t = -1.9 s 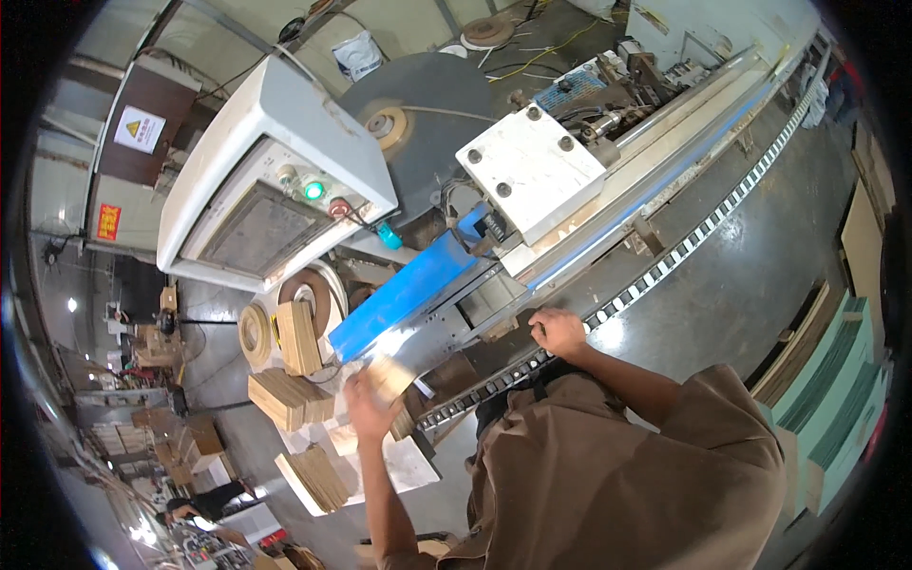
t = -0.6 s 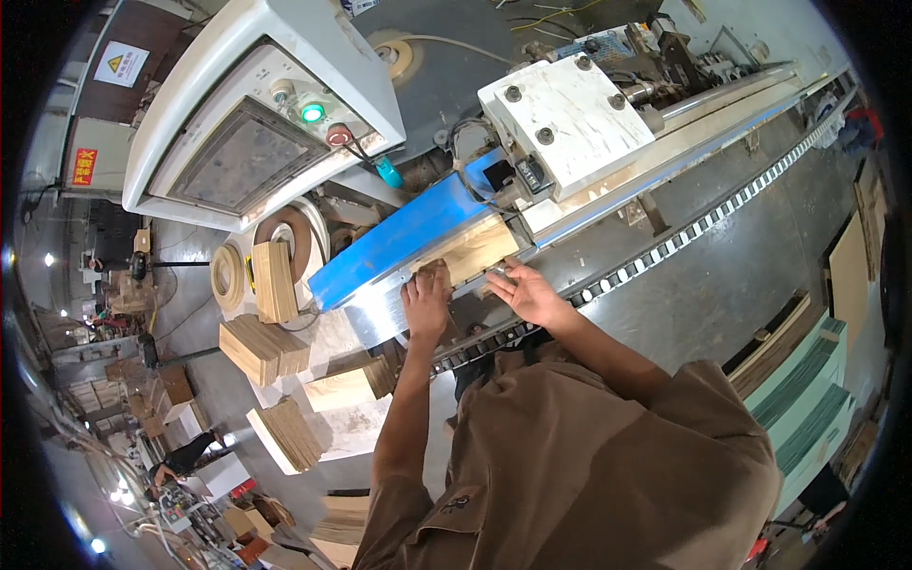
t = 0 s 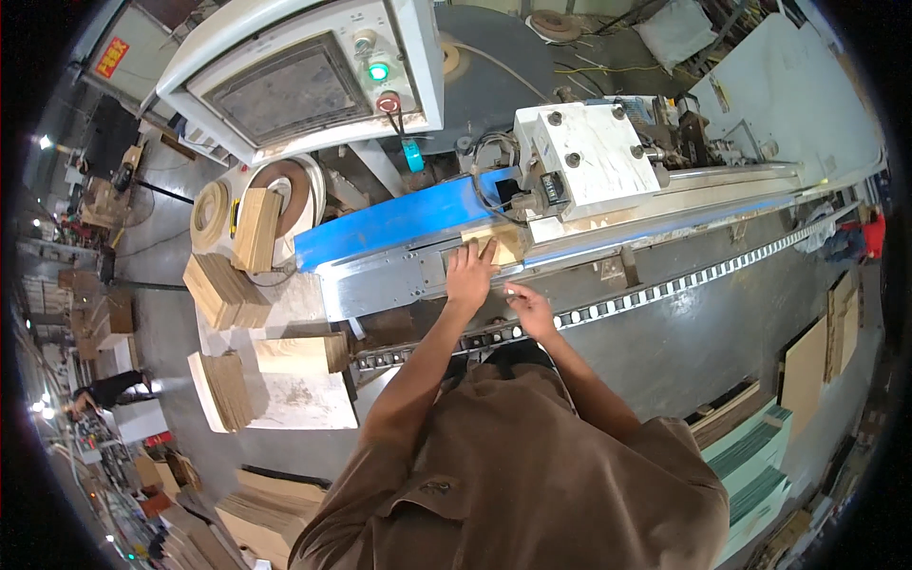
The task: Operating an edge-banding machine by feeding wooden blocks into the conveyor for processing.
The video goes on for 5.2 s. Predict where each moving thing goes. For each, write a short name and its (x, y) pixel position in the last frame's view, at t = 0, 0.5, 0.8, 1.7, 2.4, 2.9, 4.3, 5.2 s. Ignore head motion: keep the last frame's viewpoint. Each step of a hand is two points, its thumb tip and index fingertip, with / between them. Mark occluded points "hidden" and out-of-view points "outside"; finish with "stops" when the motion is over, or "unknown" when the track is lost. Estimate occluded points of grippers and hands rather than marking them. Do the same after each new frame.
light wooden block: (292, 356) (292, 356) (302, 360) (449, 267) (446, 259) (471, 251) hidden hidden
light wooden block: hidden hidden hidden (298, 358) (298, 358) (298, 358) (307, 359) (459, 254)
left hand: (495, 268)/(489, 238) (372, 307)/(365, 288) (293, 385)/(277, 334) (418, 290)/(414, 262) (410, 287)/(411, 260) (433, 285)/(432, 258) (298, 379)/(289, 340) (436, 283)/(433, 255)
right hand: (512, 299)/(505, 284) (524, 304)/(527, 303) (519, 303)/(523, 302) (498, 294)/(496, 286) (452, 286)/(454, 274) (480, 285)/(482, 270) (527, 300)/(531, 296) (477, 275)/(468, 268)

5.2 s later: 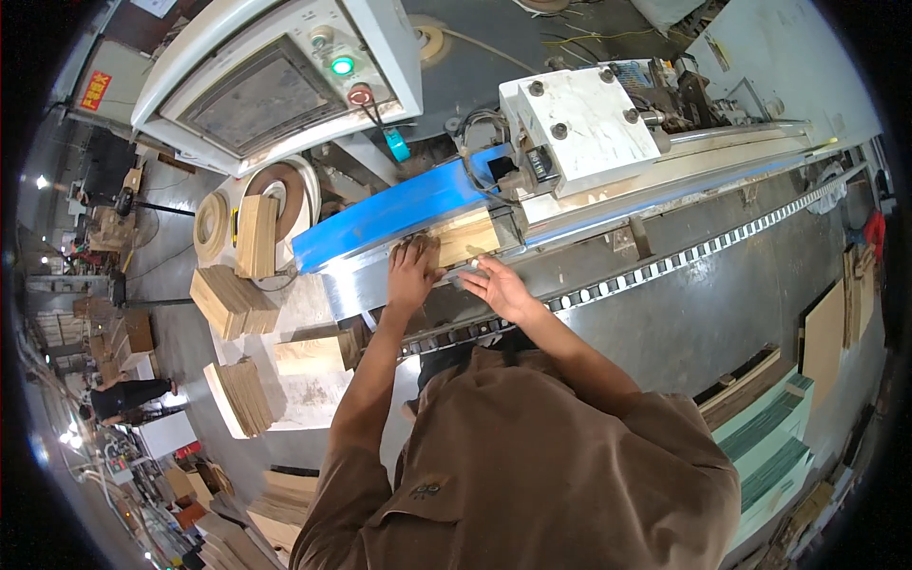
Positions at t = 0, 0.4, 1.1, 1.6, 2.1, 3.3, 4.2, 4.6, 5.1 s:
light wooden block: (459, 239) (466, 236) (487, 235) hidden hidden hidden hidden hidden hidden
light wooden block: (309, 356) (309, 356) (309, 356) (320, 352) (347, 308) (464, 237) hidden hidden hidden
light wooden block: hidden hidden hidden hidden (283, 332) (283, 332) (283, 332) (309, 354) (388, 272)
left hand: (441, 270)/(435, 242) (441, 272)/(442, 243) (484, 254)/(472, 228) (317, 361)/(296, 328) (340, 331)/(324, 295) (436, 274)/(436, 249) (418, 270)/(418, 253) (318, 381)/(302, 342) (391, 300)/(374, 265)
right hand: (480, 259)/(471, 252) (481, 268)/(475, 252) (528, 294)/(527, 283) (533, 287)/(535, 284) (529, 290)/(532, 285) (496, 263)/(490, 256) (552, 288)/(551, 276) (541, 278)/(543, 272) (532, 282)/(534, 272)

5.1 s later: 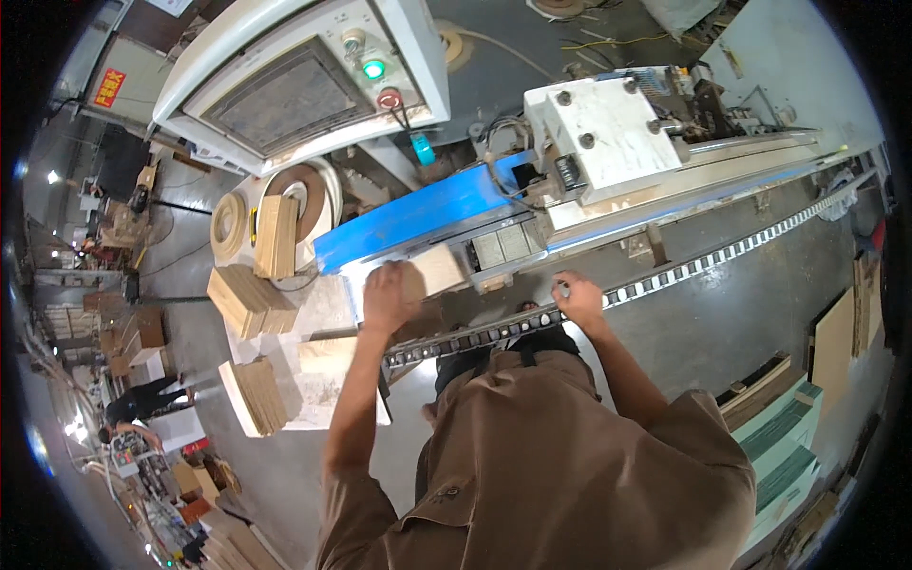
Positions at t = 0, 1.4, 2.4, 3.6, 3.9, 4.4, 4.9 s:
light wooden block: (426, 274) (504, 218) hidden hidden hidden hidden hidden
light wooden block: (329, 355) (329, 355) (342, 350) (479, 248) stops
left hand: (414, 302)/(399, 267) (492, 267)/(489, 239) (339, 373)/(311, 334) (460, 277)/(452, 249) (453, 275)/(448, 249) (463, 262)/(455, 246) (459, 288)/(455, 258)
right hand: (553, 287)/(555, 277) (521, 278)/(530, 256) (548, 289)/(549, 283) (501, 271)/(497, 266) (491, 275)/(488, 265) (500, 275)/(496, 265) (502, 280)/(502, 266)

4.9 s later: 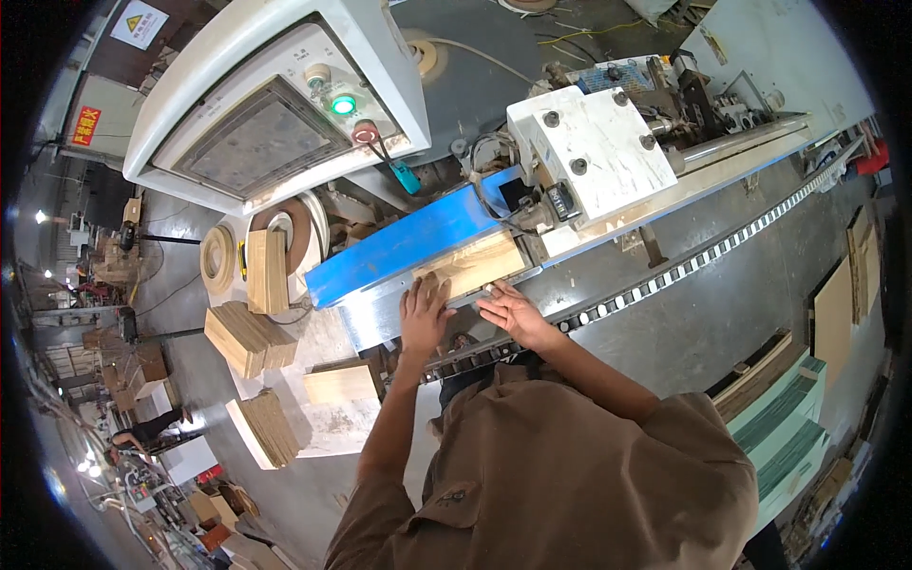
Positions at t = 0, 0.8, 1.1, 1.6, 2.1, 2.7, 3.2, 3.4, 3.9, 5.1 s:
light wooden block: (475, 265) (508, 249) (520, 241) hidden hidden hidden hidden hidden hidden hidden
light wooden block: (339, 385) (339, 385) (339, 385) (347, 382) (401, 314) (480, 261) (484, 260) (495, 255) (529, 239) hidden
light wooden block: hidden hidden hidden hidden (341, 387) (341, 387) (341, 387) (341, 387) (341, 387) (468, 274)
left hand: (454, 308)/(447, 279) (497, 278)/(493, 253) (463, 286)/(456, 268) (348, 406)/(332, 368) (390, 339)/(376, 303) (452, 292)/(440, 272) (455, 297)/(451, 270) (478, 288)/(477, 259) (466, 281)/(458, 258) (455, 293)/(442, 266)
right hand: (496, 297)/(495, 280) (532, 289)/(535, 265) (542, 295)/(541, 274) (539, 296)/(543, 275) (534, 298)/(540, 273) (500, 285)/(503, 272) (505, 292)/(513, 272) (524, 289)/(531, 265) (542, 304)/(537, 292) (511, 298)/(508, 286)

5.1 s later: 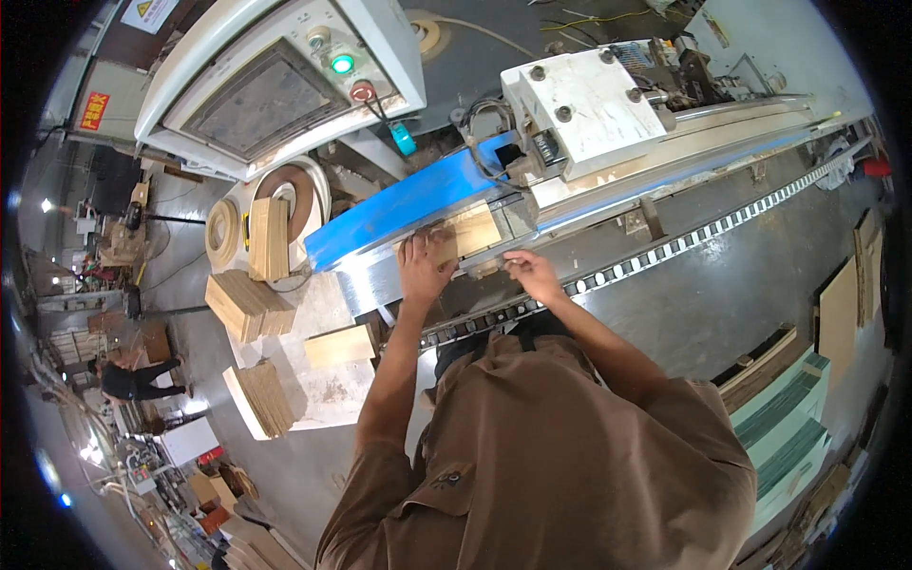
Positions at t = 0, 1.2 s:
light wooden block: (462, 235) (487, 219)
left hand: (451, 262)/(439, 234) (477, 252)/(463, 229)
right hand: (508, 268)/(505, 256) (530, 260)/(525, 235)

